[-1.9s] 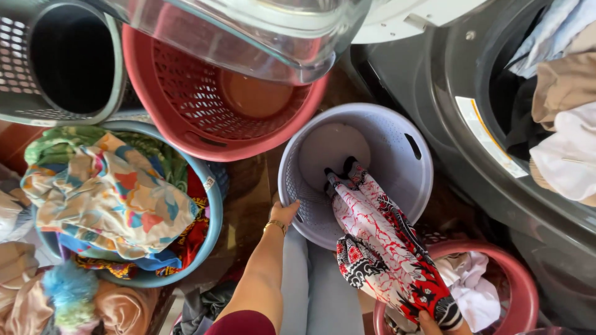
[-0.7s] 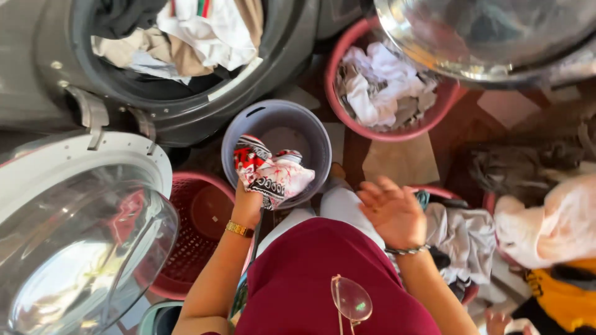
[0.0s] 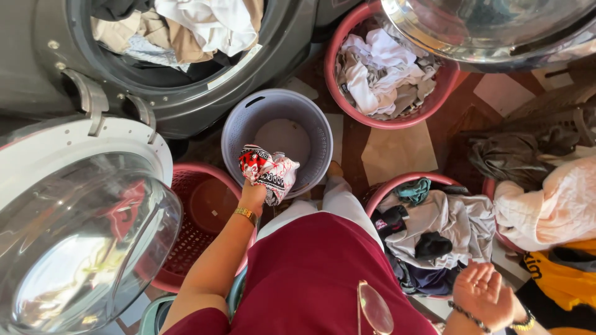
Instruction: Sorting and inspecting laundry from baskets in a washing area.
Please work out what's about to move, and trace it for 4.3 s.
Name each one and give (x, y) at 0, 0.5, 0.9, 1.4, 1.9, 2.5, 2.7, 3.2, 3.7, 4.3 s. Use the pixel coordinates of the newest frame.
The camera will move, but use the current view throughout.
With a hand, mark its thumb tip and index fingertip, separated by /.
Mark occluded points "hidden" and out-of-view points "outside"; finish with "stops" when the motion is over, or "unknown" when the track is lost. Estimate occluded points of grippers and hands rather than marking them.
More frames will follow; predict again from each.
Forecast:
red, white and black patterned garment: (268, 171) (269, 177) (268, 174) (259, 171) (264, 174) (279, 171) (300, 169) (296, 177) (285, 154) (260, 152)
masking tape name label: hidden (465, 259) (458, 236) (450, 209) (484, 210) (475, 192) (424, 132) (307, 118) (272, 90) outside
left hand: (267, 182)/(264, 169) (265, 184)/(262, 177) (264, 186)/(261, 179) (252, 183)/(252, 175) (255, 187)/(250, 177) (278, 185)/(261, 171) (300, 184)/(268, 146) (304, 144)/(297, 139) (248, 109)/(255, 109) (261, 59)/(233, 15)
right hand: (512, 286)/(495, 269) (458, 270)/(477, 249) (465, 276)/(468, 272) (466, 229)/(469, 226) (472, 211)/(497, 200) (459, 184)/(451, 187) (405, 137)/(404, 138) (325, 90)/(300, 105) (292, 70)/(289, 61) outside

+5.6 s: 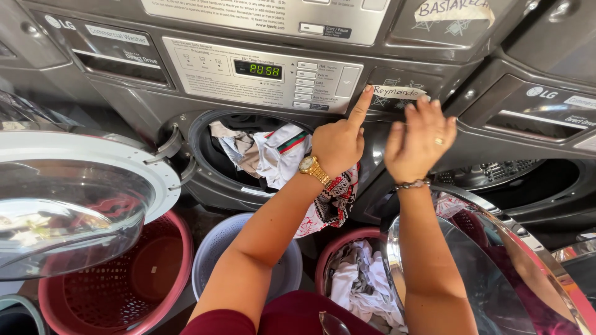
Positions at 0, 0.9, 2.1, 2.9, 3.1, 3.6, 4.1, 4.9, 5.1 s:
red, white and black patterned garment: (331, 200) (311, 242) (231, 244) (227, 261) (250, 264) (281, 231) (231, 272) (274, 248) (271, 251)
left hand: (360, 132)/(367, 88) (338, 197)/(339, 179) (182, 259)/(178, 249) (250, 280)/(248, 273) (226, 284)/(216, 259) (227, 275)/(226, 263) (250, 275)/(255, 273) (246, 255)/(251, 250) (248, 248)/(258, 241)
right hand: (409, 118)/(419, 112) (353, 117)/(367, 89) (280, 214)/(278, 212) (254, 271)/(247, 254) (260, 266)/(257, 243) (307, 247)/(308, 240) (269, 290)/(268, 250) (289, 241)/(283, 230) (288, 248)/(274, 243)

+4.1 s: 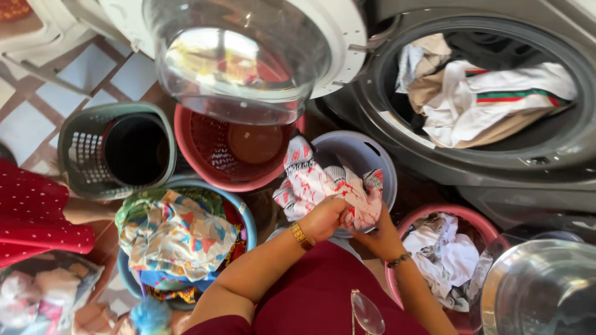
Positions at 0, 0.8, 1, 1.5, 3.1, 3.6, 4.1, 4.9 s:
red, white and black patterned garment: (331, 191) (387, 199) (385, 201) (375, 210) hidden hidden (383, 209) (347, 209)
lavender plastic laundry basket: (346, 181) (346, 181) (346, 181) (346, 181) (328, 184) (322, 181) (321, 189) (268, 213)
left hand: (348, 206)/(355, 208) (353, 185)/(358, 183) (365, 183)/(373, 181) (363, 190)/(381, 192) (294, 210)/(282, 217) (295, 219)/(292, 216) (287, 235)/(287, 233) (239, 292)/(243, 290)
right hand: (354, 229)/(373, 194) (415, 207)/(410, 190) (408, 212)/(392, 195) (391, 226)/(396, 206) unknown

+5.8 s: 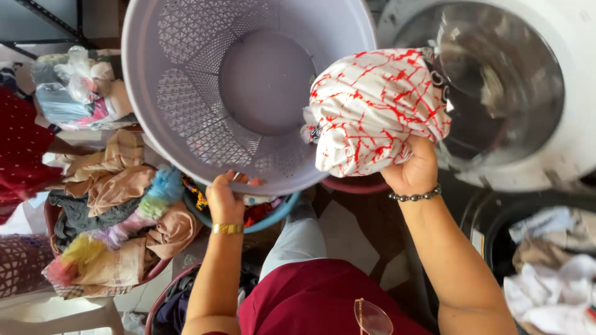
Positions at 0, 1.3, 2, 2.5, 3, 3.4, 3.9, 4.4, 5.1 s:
red, white and black patterned garment: (380, 110) (342, 126) (379, 185) (451, 326) outside (491, 325) (489, 328) (509, 309) (478, 309)
lavender plastic laundry basket: (250, 79) (212, 39) (302, 83) stops
left hand: (227, 174)/(228, 167) (240, 121)/(235, 136) (374, 142)/(388, 151) (463, 280)/(477, 296) (483, 307)/(494, 278) (501, 326)/(515, 314) (507, 318)/(495, 320) (537, 287)/(547, 315) (472, 273)/(470, 247)
right hand: (409, 125)/(397, 102) (377, 134)/(368, 118) (388, 214)/(413, 188) outside outside outside outside outside outside/(495, 328)

